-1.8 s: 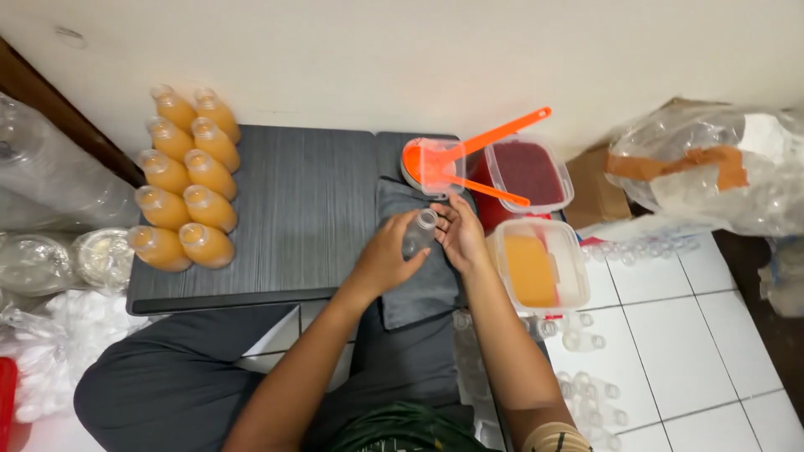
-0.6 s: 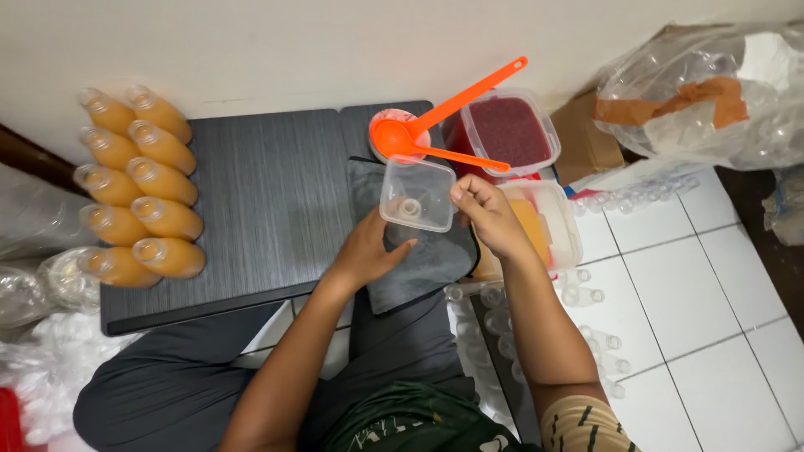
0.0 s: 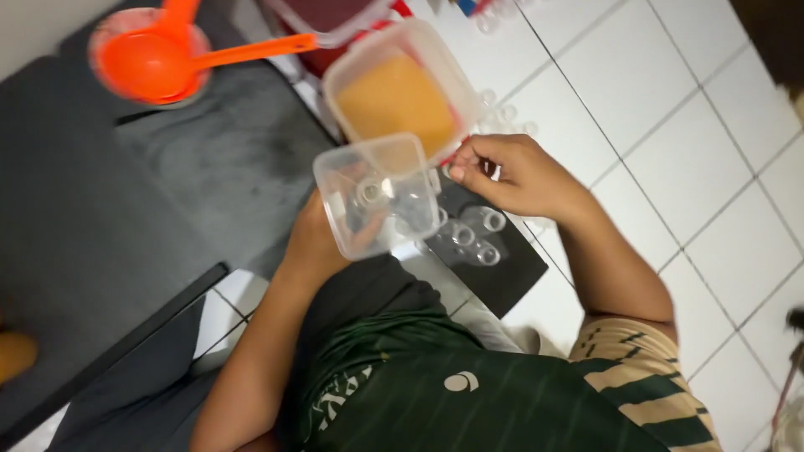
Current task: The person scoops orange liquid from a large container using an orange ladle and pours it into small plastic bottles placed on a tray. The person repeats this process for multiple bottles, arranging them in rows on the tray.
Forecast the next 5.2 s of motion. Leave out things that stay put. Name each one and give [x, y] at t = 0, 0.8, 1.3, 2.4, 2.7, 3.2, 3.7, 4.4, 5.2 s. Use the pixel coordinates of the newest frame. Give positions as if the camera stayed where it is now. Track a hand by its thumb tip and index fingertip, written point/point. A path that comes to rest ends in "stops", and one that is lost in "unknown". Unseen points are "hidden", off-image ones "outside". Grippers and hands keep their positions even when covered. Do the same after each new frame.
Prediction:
small clear plastic bottle: [366, 203] [487, 222] [473, 235] [216, 208] [228, 196] [247, 179] [246, 180] [246, 184] [280, 193]
clear square plastic funnel: [377, 197] [494, 234] [482, 247] [210, 160] [231, 148] [247, 131] [243, 133] [243, 135] [281, 145]
smaller orange ladle: [214, 59] [214, 59] [214, 59] [214, 59] [214, 59] [206, 114] [233, 118] [404, 139] [408, 161]
left hand: [377, 214]/[355, 178] [495, 231]/[493, 198] [474, 241]/[478, 207] [249, 207]/[195, 174] [254, 202]/[205, 169] [275, 188]/[230, 155] [272, 190]/[227, 156] [276, 189]/[226, 153] [308, 201]/[267, 155]
right hand: [452, 171]/[457, 173] [538, 224]/[533, 210] [520, 235]/[520, 221] [275, 121]/[282, 125] [273, 79]/[272, 70] [263, 93]/[262, 94] [296, 97]/[291, 94] [445, 130]/[440, 131] [424, 149]/[436, 156]

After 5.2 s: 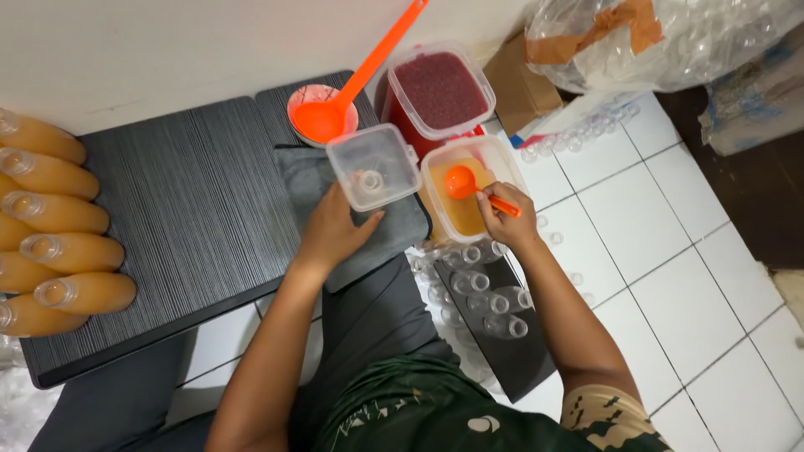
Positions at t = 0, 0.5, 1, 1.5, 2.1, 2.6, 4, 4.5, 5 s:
small clear plastic bottle: [363, 205] [376, 206] [375, 210] [376, 222] stops
clear square plastic funnel: [373, 167] [389, 172] [386, 174] [387, 191] [392, 189] [394, 192] [393, 188] [393, 189] [387, 191]
smaller orange ladle: [481, 193] [478, 188] [479, 187] [484, 188] [511, 181] [464, 199] [436, 222] [519, 184] [461, 195]
left hand: [384, 216]/[361, 172] [390, 213]/[373, 176] [392, 214]/[373, 174] [387, 233]/[369, 188] [389, 234]/[369, 201] stops
right hand: [478, 193]/[485, 201] [477, 194]/[479, 195] [483, 186]/[483, 194] [492, 184]/[489, 196] [544, 180]/[524, 190] [493, 210]/[476, 212] [445, 258]/[434, 253] [529, 219]/[521, 207] [460, 207]/[461, 200]

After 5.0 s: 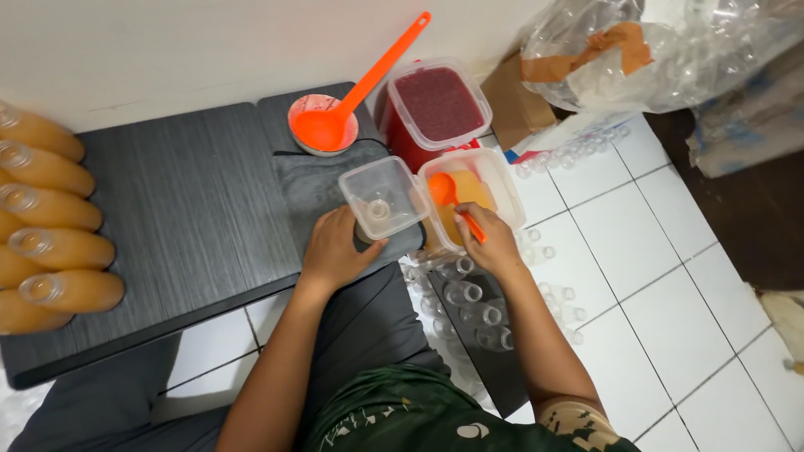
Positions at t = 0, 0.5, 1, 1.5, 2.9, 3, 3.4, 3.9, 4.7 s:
smaller orange ladle: [456, 206] [459, 204] [470, 201] [503, 199] [431, 230] [431, 233] [466, 213] [465, 205] [471, 208]
right hand: [455, 217]/[456, 210] [458, 212]/[459, 209] [481, 203]/[472, 205] [541, 216]/[513, 209] [451, 273]/[437, 255] [448, 273]/[433, 256] [475, 260]/[466, 239] [466, 205]/[466, 208] [476, 206]/[473, 208]

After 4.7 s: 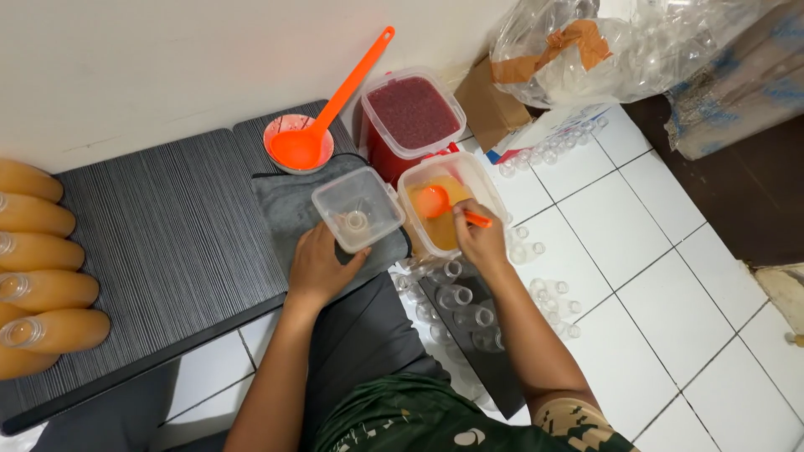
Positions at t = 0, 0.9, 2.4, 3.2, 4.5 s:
smaller orange ladle: [454, 210] [473, 210] [420, 228] [416, 237] [454, 214]
right hand: [458, 208]/[456, 210] [488, 214]/[479, 218] [440, 242]/[430, 237] [433, 266]/[422, 255] [446, 219]/[449, 219]

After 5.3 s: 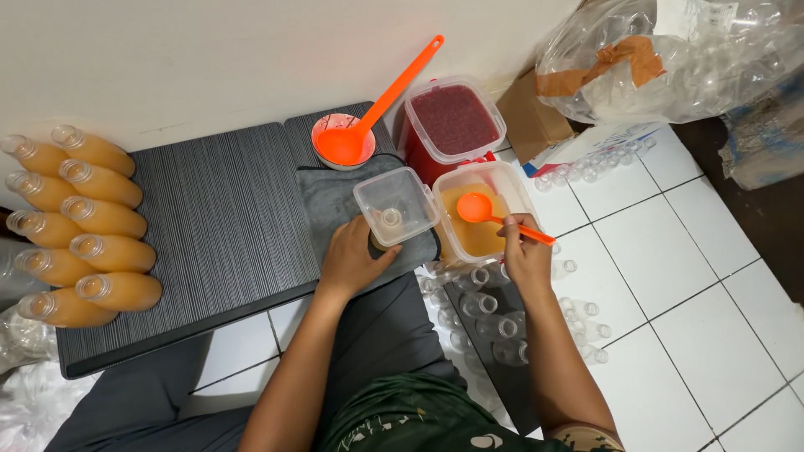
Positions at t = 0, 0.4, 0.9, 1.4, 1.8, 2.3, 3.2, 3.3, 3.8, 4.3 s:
smaller orange ladle: [500, 220] [518, 218] [498, 214] [449, 229] [442, 232] [440, 236] [446, 243] [447, 243] [443, 247] [511, 208]
right hand: [511, 218]/[504, 224] [542, 218]/[524, 223] [537, 224]/[508, 221] [470, 239]/[457, 236] [457, 248]/[445, 242] [457, 257]/[446, 248] [462, 282]/[447, 268] [462, 282]/[448, 267] [457, 279]/[443, 269] [514, 229]/[511, 214]

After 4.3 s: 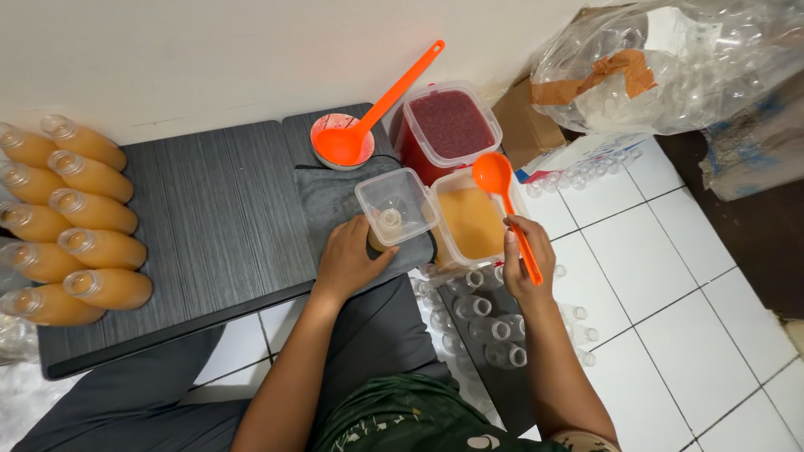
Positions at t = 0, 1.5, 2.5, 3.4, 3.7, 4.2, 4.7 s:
smaller orange ladle: [509, 211] [513, 217] [457, 233] [441, 247] [455, 242] [503, 223] [495, 223]
right hand: [512, 232]/[509, 217] [542, 226]/[522, 220] [478, 254]/[463, 241] [458, 275]/[443, 269] [469, 276]/[455, 264] [508, 232]/[505, 229] [494, 230]/[494, 225]

